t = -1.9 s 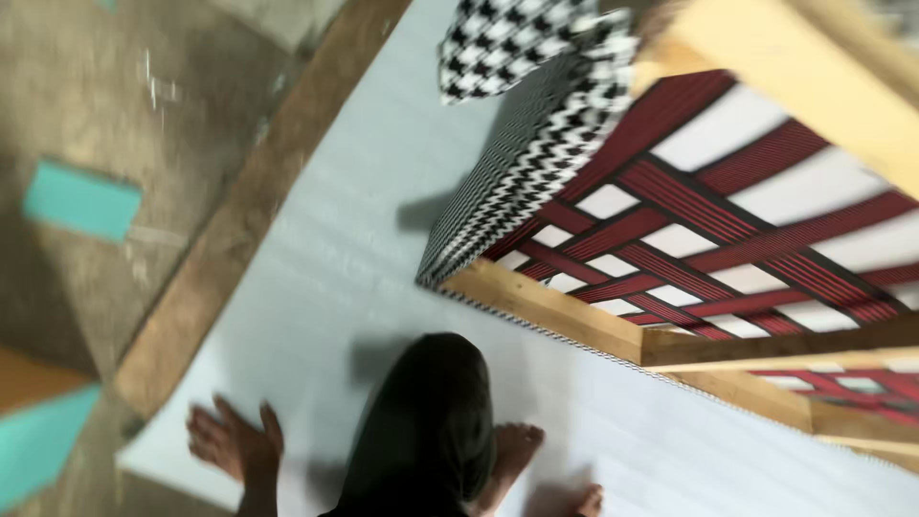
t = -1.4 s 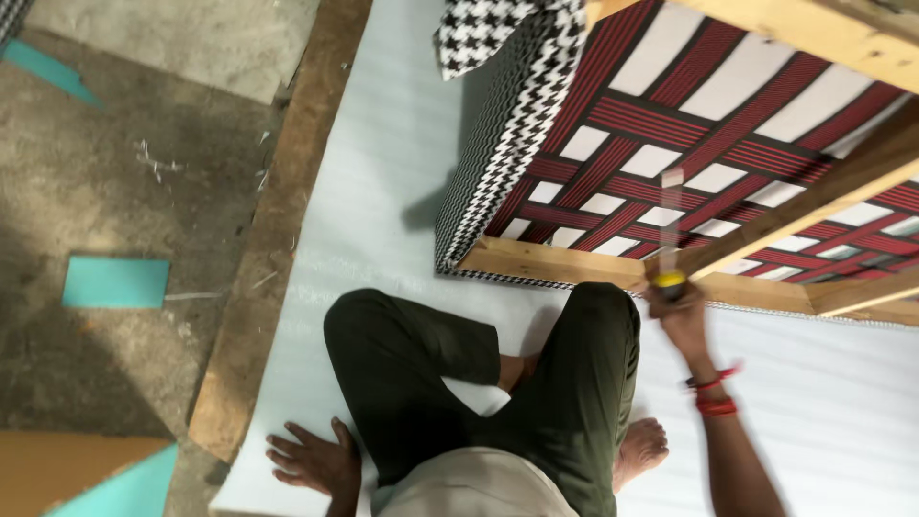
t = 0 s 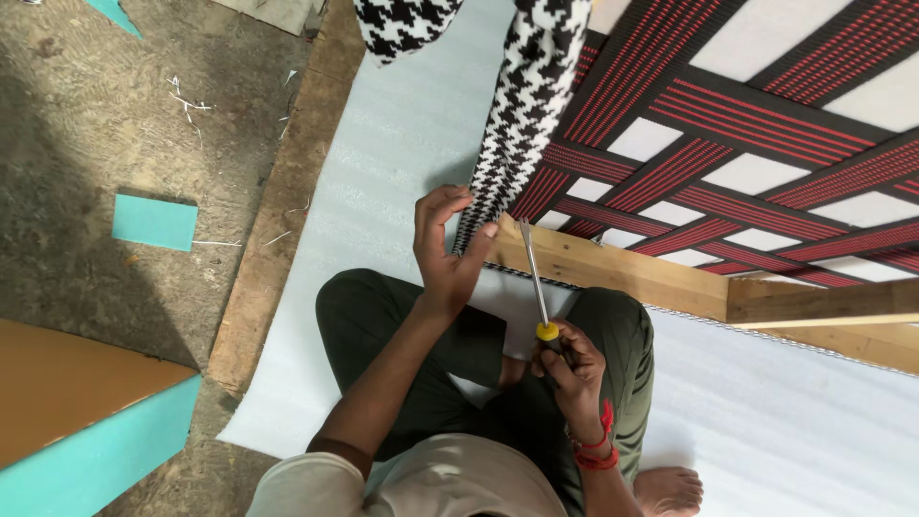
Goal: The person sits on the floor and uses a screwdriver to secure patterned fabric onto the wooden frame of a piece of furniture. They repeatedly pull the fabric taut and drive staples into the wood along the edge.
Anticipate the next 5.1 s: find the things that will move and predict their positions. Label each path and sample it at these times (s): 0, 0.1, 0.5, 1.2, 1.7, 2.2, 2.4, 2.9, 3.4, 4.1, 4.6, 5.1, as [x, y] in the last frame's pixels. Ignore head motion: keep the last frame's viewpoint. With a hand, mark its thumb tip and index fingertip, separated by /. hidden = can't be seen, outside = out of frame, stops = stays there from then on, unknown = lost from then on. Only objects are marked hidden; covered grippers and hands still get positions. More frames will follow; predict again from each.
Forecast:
yellow and black screwdriver: [543, 304] [539, 305] [530, 280] [539, 316] [542, 333] [542, 328] [541, 316] [581, 280] [539, 281] [546, 286] [556, 285] [553, 292]
black and white houndstooth fabric: [523, 115] [523, 115] [523, 115] [523, 115] [523, 115] [523, 115] [523, 115] [523, 115] [526, 112] [483, 133] [488, 152] [483, 148]
left hand: [490, 228]/[467, 201] [483, 227]/[482, 209] [504, 235]/[508, 212] [521, 289]/[526, 265] [531, 310]/[528, 287] [532, 302]/[525, 289] [513, 257]/[514, 251] [530, 211]/[472, 176] [491, 205]/[480, 199] [524, 225]/[501, 214] [540, 229]/[483, 149] [535, 227]/[484, 139]
right hand: [548, 353]/[551, 324] [545, 352]/[546, 323] [539, 322]/[537, 295] [550, 357]/[539, 328] [568, 369]/[528, 345] [557, 367]/[534, 346] [551, 362]/[538, 331] [573, 333]/[583, 296] [540, 326]/[550, 296] [546, 324]/[562, 292] [556, 322]/[572, 290] [550, 336]/[567, 300]

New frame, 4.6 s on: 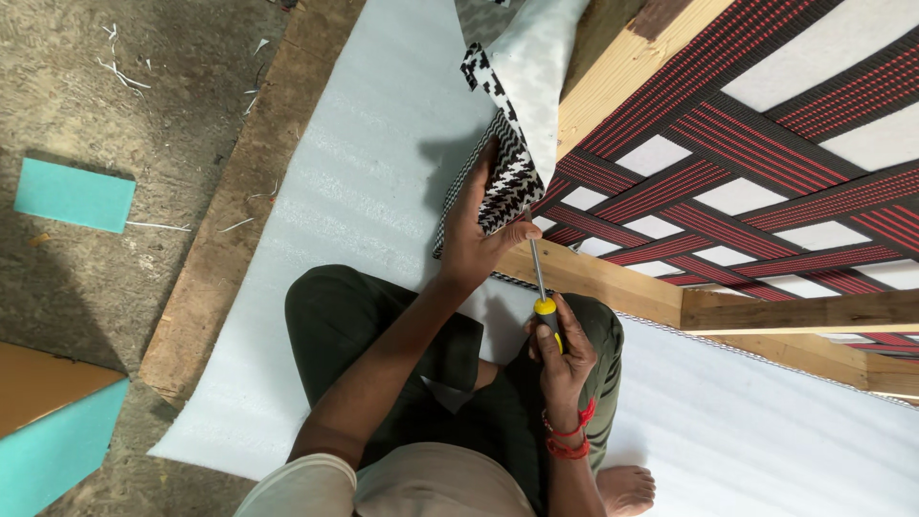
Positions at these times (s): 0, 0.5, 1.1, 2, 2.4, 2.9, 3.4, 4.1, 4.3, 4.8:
yellow and black screwdriver: [541, 290] [541, 297] [538, 279] [505, 277] [501, 262] [512, 263] [528, 288] [529, 296] stops
black and white houndstooth fabric: [514, 151] [511, 147] [501, 132] stops
left hand: [543, 234]/[492, 147] [541, 231]/[493, 138] [484, 107]/[499, 93] [480, 118]/[498, 123] [485, 100]/[497, 97] [480, 101]/[499, 103] [480, 137]/[495, 133] [474, 149]/[473, 159] [511, 269]/[465, 238] [490, 215]/[470, 211]
right hand: [541, 327]/[556, 295] [537, 340]/[553, 306] [543, 308]/[525, 295] [512, 292]/[487, 304] [517, 280]/[480, 295] [529, 278]/[501, 313] [528, 317]/[518, 298] [531, 326]/[528, 304] stops

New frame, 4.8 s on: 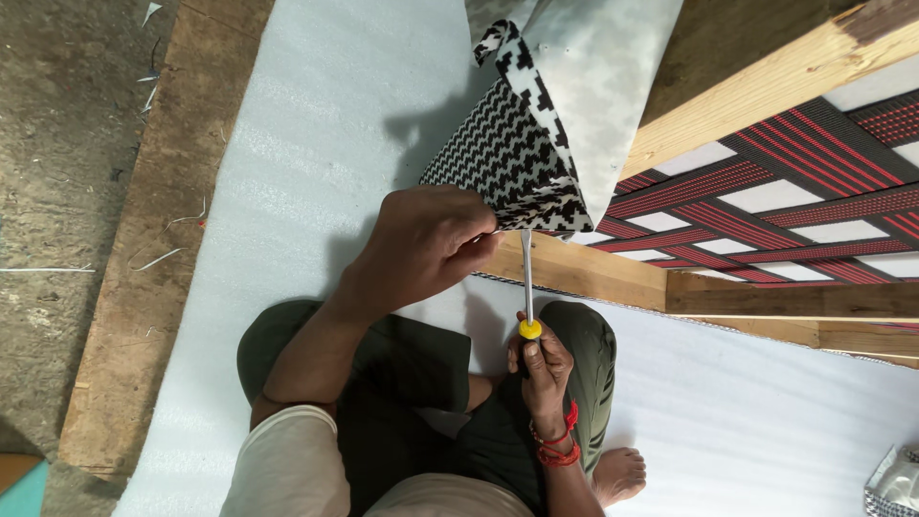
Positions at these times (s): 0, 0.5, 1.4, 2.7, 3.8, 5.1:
yellow and black screwdriver: [528, 304] [528, 308] [541, 311] [516, 304] [513, 316] [523, 301]
left hand: [495, 241]/[469, 239] [505, 260]/[478, 249] [485, 135]/[482, 92] [485, 132]/[483, 94] [492, 133]/[486, 91] [512, 185]/[488, 81]
right hand: [531, 345]/[522, 316] [528, 344]/[522, 316] [548, 342]/[531, 317] [513, 329]/[492, 321] [526, 340]/[488, 351] [527, 320]/[505, 330]

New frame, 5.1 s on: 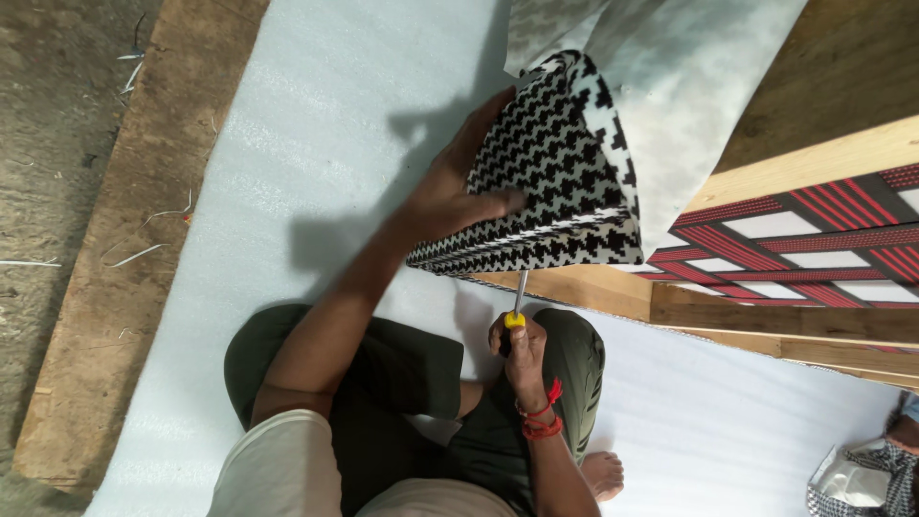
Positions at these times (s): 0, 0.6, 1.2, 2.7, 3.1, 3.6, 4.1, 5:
yellow and black screwdriver: [517, 309] [544, 300] [540, 291] [569, 276] [573, 268] [549, 288] [539, 302] [538, 330]
left hand: [522, 199]/[501, 91] [527, 259]/[514, 107] [544, 274]/[515, 113] [547, 266]/[510, 116] [544, 265]/[509, 117] [543, 278]/[511, 113] [539, 280]/[520, 114] [535, 257]/[483, 236]
right hand: [522, 329]/[496, 337] [547, 318]/[520, 320] [538, 316]/[529, 317] [570, 286]/[576, 293] [572, 279]/[574, 284] [540, 320]/[557, 303] [566, 331]/[523, 332] [552, 363]/[528, 349]

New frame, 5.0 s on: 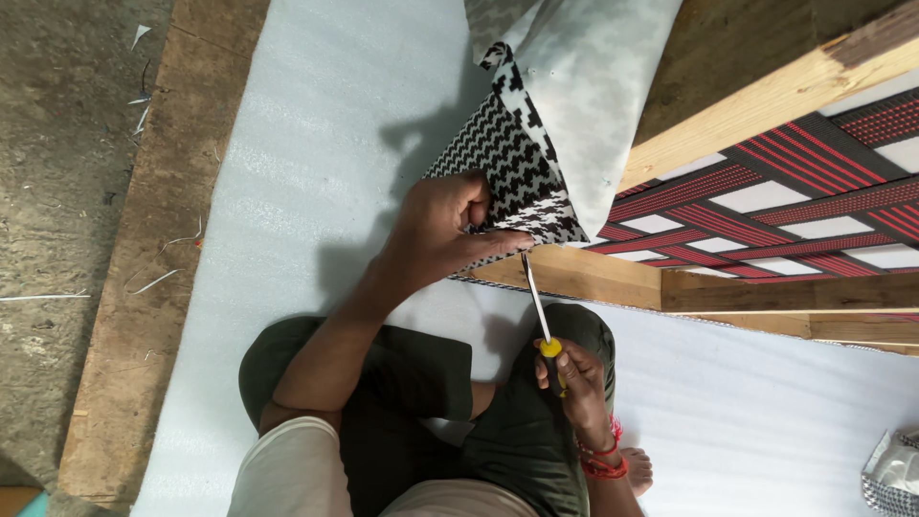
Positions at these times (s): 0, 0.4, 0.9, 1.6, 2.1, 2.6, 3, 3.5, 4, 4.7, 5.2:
yellow and black screwdriver: [544, 325] [552, 326] [536, 318] [524, 311] [498, 293] [504, 297] [523, 307] [506, 313] [504, 300] [547, 303] [540, 284]
black and white houndstooth fabric: [520, 161] [518, 157] [527, 163] [489, 177] [489, 163] [502, 181] [520, 169] stops
left hand: [523, 248]/[471, 232] [520, 247]/[471, 230] [497, 211]/[469, 227] [421, 204]/[429, 195] [457, 224]/[446, 229] [461, 232]/[450, 239] [392, 160]/[411, 161] [454, 167]/[455, 160] [460, 171]/[462, 163] [491, 234]/[461, 191] [513, 241]/[469, 189]
right hand: [560, 355]/[537, 344] [558, 362]/[540, 342] [542, 353]/[541, 329] [530, 352]/[531, 324] [507, 341]/[517, 306] [505, 335]/[521, 310] [533, 346]/[538, 319] [512, 349]/[506, 327] [503, 326]/[484, 319] [538, 338]/[518, 329] [539, 313]/[534, 300]

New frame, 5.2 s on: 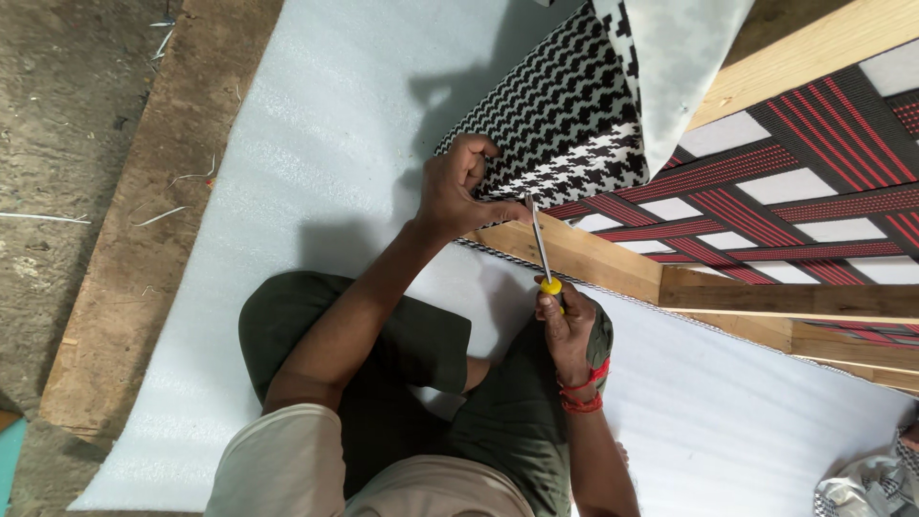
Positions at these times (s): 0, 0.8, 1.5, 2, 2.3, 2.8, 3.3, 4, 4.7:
yellow and black screwdriver: [546, 264] [548, 254] [540, 263] [545, 278] [544, 290] [542, 326] [532, 297] [535, 296] [525, 292]
black and white houndstooth fabric: [567, 115] [567, 115] [567, 115] [567, 115] [567, 115] [567, 115] [567, 115] [570, 130] [555, 132]
left hand: [528, 214]/[491, 156] [523, 217]/[492, 155] [527, 220]/[494, 156] [526, 224]/[495, 156] [506, 240]/[502, 166] [438, 110]/[457, 123] [443, 106]/[453, 128] [504, 222]/[477, 209] [471, 210]/[456, 218]
right hand: [542, 291]/[537, 279] [546, 277]/[551, 265] [544, 288]/[545, 272] [569, 295]/[532, 314] [563, 310]/[524, 328] [546, 356]/[531, 325] [534, 338]/[537, 306] [533, 342]/[543, 310] [526, 336]/[540, 307]

